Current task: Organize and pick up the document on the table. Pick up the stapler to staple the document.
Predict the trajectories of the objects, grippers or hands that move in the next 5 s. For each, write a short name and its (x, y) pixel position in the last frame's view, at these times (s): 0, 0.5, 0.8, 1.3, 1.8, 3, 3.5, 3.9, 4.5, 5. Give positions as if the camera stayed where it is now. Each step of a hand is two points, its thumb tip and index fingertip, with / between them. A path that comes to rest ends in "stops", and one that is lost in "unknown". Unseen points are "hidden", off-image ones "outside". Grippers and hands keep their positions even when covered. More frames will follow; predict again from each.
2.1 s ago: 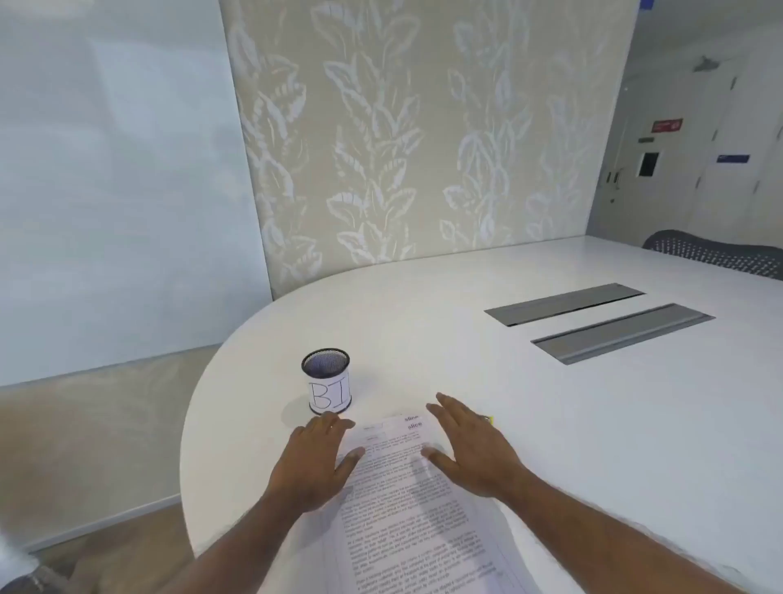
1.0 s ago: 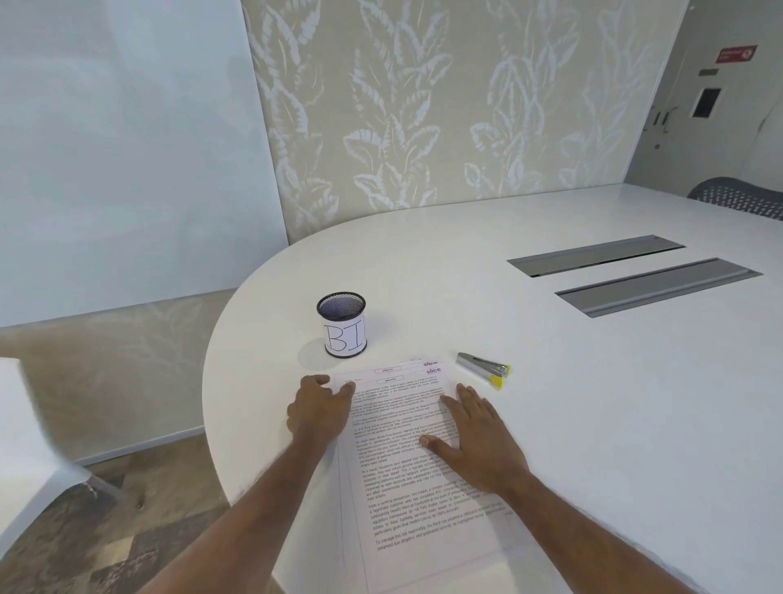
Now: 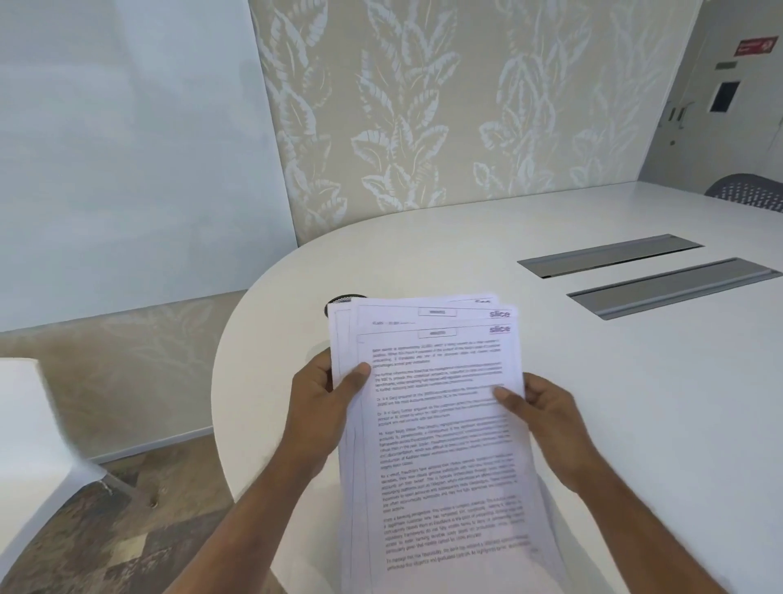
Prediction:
stack of printed white papers: (440, 441) (461, 399) hidden (539, 349) (461, 345) (424, 338) (442, 285) (424, 297) (411, 347) (410, 358)
small metal stapler with yellow ends: hidden hidden hidden hidden hidden (486, 355) (511, 326) (479, 338) (488, 340) (480, 335)
left hand: (363, 364)/(368, 348) (379, 327)/(374, 295) (415, 331)/(424, 297) (470, 337)/(467, 266) (455, 282)/(418, 299) (418, 325)/(392, 338) (429, 311)/(405, 331) (428, 305)/(416, 320) (442, 314)/(440, 330) (444, 314)/(445, 329)
right hand: (497, 392)/(489, 377) (541, 352)/(561, 320) (451, 358)/(455, 314) (502, 315)/(473, 312) (480, 331)/(459, 329) (482, 361)/(484, 363) (516, 347)/(502, 335) (487, 358)/(480, 350) (498, 347)/(485, 344) (491, 348)/(478, 344)

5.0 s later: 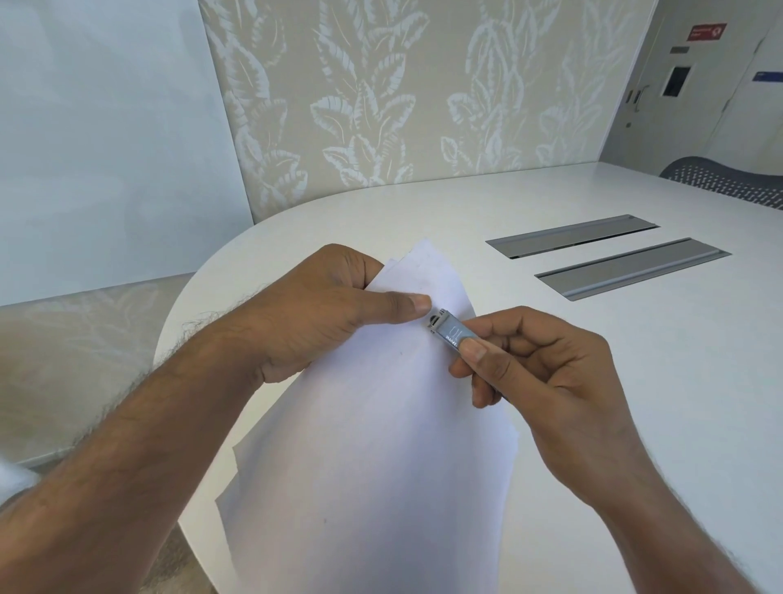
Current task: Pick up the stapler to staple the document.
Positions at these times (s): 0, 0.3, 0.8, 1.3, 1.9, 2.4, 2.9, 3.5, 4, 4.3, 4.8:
stack of printed white papers: (373, 447) (373, 450) (369, 449) (384, 443) (392, 444) (391, 452) (397, 442) (405, 440) (396, 440) (392, 442) (410, 424)
small metal stapler with yellow ends: (462, 339) (463, 341) (477, 350) (477, 351) (483, 353) (482, 358) (471, 346) (467, 343) (483, 360) (491, 367) (538, 316)
left hand: (417, 311)/(418, 326) (420, 310)/(414, 333) (432, 318)/(410, 329) (430, 315)/(411, 330) (435, 312)/(406, 330) (434, 321)/(414, 336) (436, 315)/(414, 332) (439, 316)/(420, 335) (435, 328)/(410, 340) (431, 328)/(409, 340) (425, 323)/(416, 329)
right hand: (473, 351)/(457, 347) (457, 350)/(448, 337) (456, 348)/(455, 326) (458, 353)/(452, 336) (466, 350)/(460, 334) (465, 357)/(466, 331) (471, 353)/(464, 337) (471, 348)/(460, 337) (481, 338)/(462, 345) (483, 334)/(462, 350) (498, 330)/(502, 321)

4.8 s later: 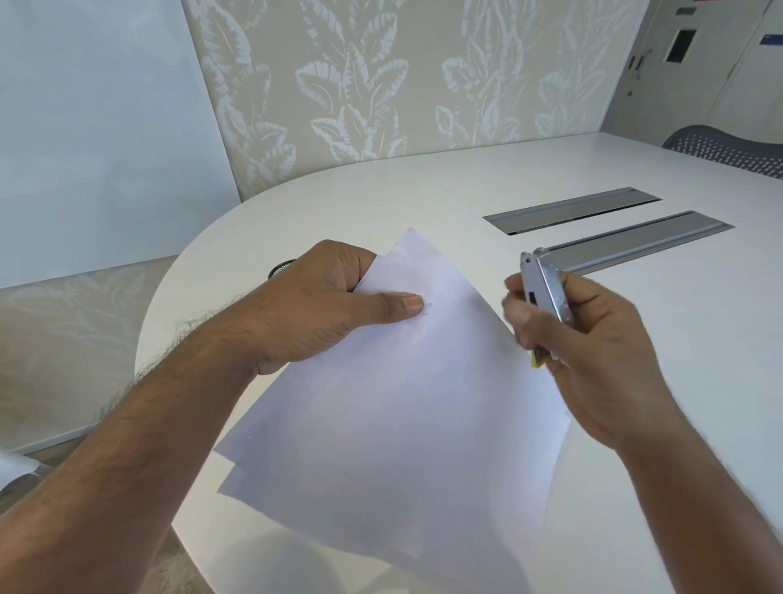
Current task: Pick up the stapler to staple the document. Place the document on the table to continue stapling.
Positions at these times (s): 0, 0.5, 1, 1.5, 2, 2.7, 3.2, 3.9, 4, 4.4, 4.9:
stack of printed white papers: (404, 416) (464, 385) (451, 314) (486, 428) (478, 443) (484, 438) (481, 438) (480, 442) stops
small metal stapler with yellow ends: (544, 298) (539, 288) (520, 337) (435, 489) (418, 499) (402, 443) (396, 445) (391, 436) stops
left hand: (419, 307)/(410, 313) (432, 263)/(407, 278) (414, 291)/(404, 293) (362, 433)/(358, 398) (355, 449)/(363, 458) (360, 441)/(372, 437) (360, 442)/(367, 448) (359, 441)/(370, 446) (361, 441)/(372, 443) (359, 435)/(371, 446) (354, 429)/(372, 447)
right hand: (501, 314)/(504, 303) (505, 323)/(516, 300) (540, 341)/(513, 326) (446, 515)/(431, 488) (408, 511)/(405, 497) (381, 441)/(384, 441) (376, 442)/(376, 442) (375, 433)/(386, 453) (377, 430)/(397, 457) (377, 434)/(385, 447) (375, 434)/(387, 453)

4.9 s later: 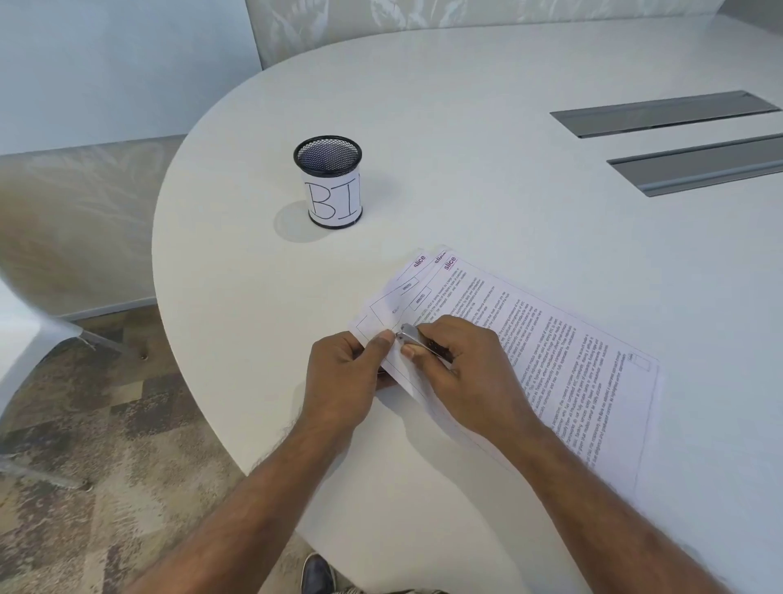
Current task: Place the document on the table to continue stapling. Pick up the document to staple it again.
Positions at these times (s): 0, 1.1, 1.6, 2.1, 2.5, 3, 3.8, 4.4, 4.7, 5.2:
stack of printed white papers: (521, 365) (525, 364) (523, 365) (525, 366) (523, 361) (527, 356) (529, 360) (451, 270) (526, 305) (503, 251)
small metal stapler with yellow ends: (427, 344) (430, 346) (427, 345) (428, 345) (428, 346) (415, 349) (455, 346) (492, 309) (618, 193) (718, 84)
left hand: (383, 333)/(401, 352) (384, 335)/(404, 342) (388, 325)/(402, 341) (390, 329)/(398, 345) (389, 337)/(403, 346) (391, 335)/(397, 349) (387, 332)/(399, 337) (419, 256)/(449, 276) (469, 124)/(459, 98) (541, 78)/(490, 137)
right hand: (407, 339)/(417, 360) (410, 340)/(414, 355) (405, 341)/(415, 360) (406, 342)/(417, 361) (409, 347)/(421, 361) (421, 359)/(412, 339) (406, 361)/(438, 353) (466, 306)/(470, 318) (531, 235)/(538, 248) (587, 156)/(608, 147)

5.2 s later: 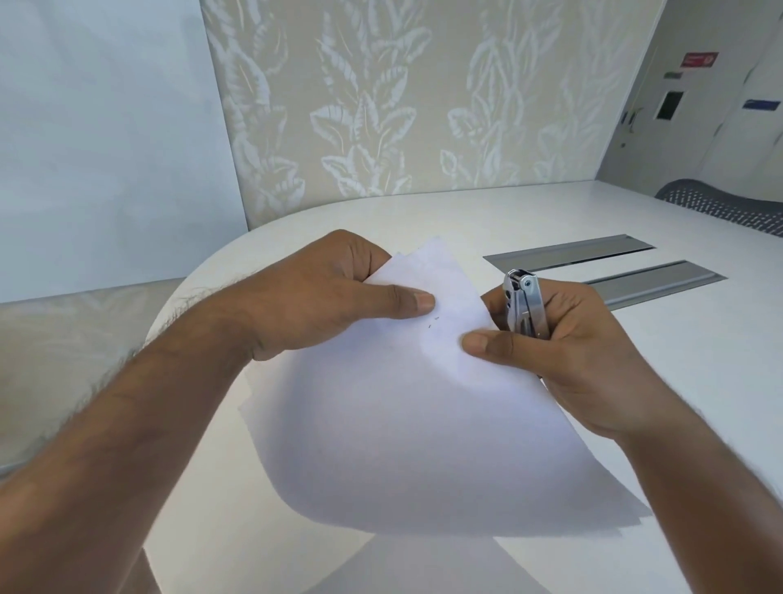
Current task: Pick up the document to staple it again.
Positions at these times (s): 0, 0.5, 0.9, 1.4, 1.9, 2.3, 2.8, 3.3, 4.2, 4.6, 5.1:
stack of printed white papers: (422, 410) (409, 402) (389, 409) (392, 422) (396, 415) (395, 422) (394, 417) (397, 418) (406, 423) (400, 428) (392, 435)
small metal stapler with yellow ends: (526, 307) (585, 283) (507, 329) (491, 332) (514, 322) (509, 324) (481, 345) (520, 327) (529, 324) (523, 349) (557, 319)
left hand: (427, 306)/(408, 328) (425, 298)/(419, 319) (444, 295)/(432, 313) (462, 281)/(427, 299) (464, 273)/(423, 289) (466, 272)/(420, 296) (457, 261)/(421, 285) (457, 266)/(414, 293) (453, 290)/(420, 316) (452, 297)/(401, 326) (447, 313)/(396, 326)
right hand: (466, 344)/(477, 339) (585, 246)/(567, 266) (470, 328)/(475, 285) (458, 331)/(466, 294) (461, 323)/(492, 299) (457, 323)/(478, 301) (451, 343)/(464, 320) (474, 324)/(479, 306) (476, 324)/(496, 297) (493, 305)/(490, 316) (547, 266)/(516, 295)

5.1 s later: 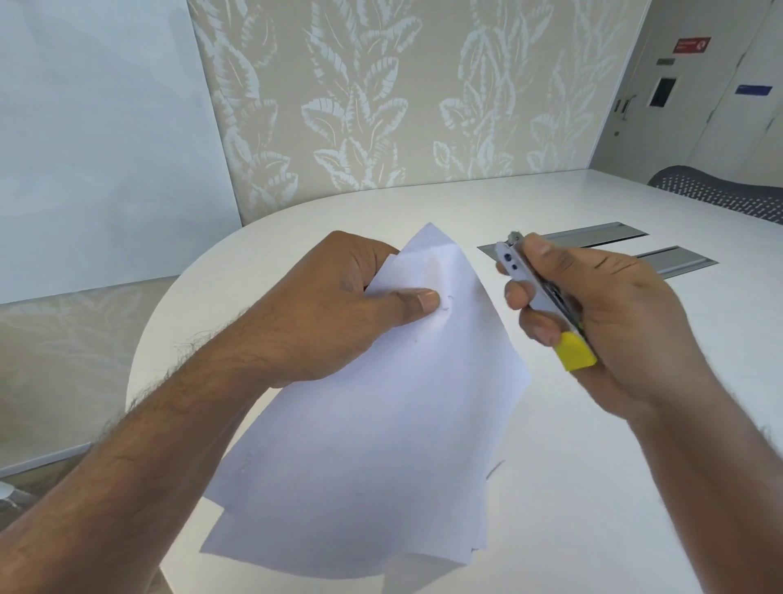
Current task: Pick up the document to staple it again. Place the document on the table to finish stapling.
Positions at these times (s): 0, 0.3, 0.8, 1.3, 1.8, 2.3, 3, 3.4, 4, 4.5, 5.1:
stack of printed white papers: (385, 416) (392, 412) (454, 338) (473, 416) (477, 428) (472, 434) (477, 447) (475, 451) (475, 450) (471, 451) (475, 459)
small metal stapler with yellow ends: (543, 299) (530, 300) (560, 279) (472, 477) (472, 478) (460, 484) (402, 469) (402, 467) (393, 467) (393, 463) (394, 456)
left hand: (436, 296)/(388, 312) (431, 294)/(383, 311) (421, 269)/(424, 266) (383, 385)/(398, 378) (364, 435)/(366, 388) (368, 463)/(372, 452) (359, 455)/(370, 448) (359, 457)/(364, 444) (360, 461)/(366, 449) stops
right hand: (532, 247)/(503, 277) (480, 320)/(498, 282) (519, 301)/(538, 265) (469, 480)/(454, 452) (453, 457)/(453, 458) (446, 451)/(443, 461) (390, 472)/(383, 459) (380, 466)/(381, 459) (380, 467)/(375, 464) (378, 462)/(379, 454) (377, 450)/(377, 462)

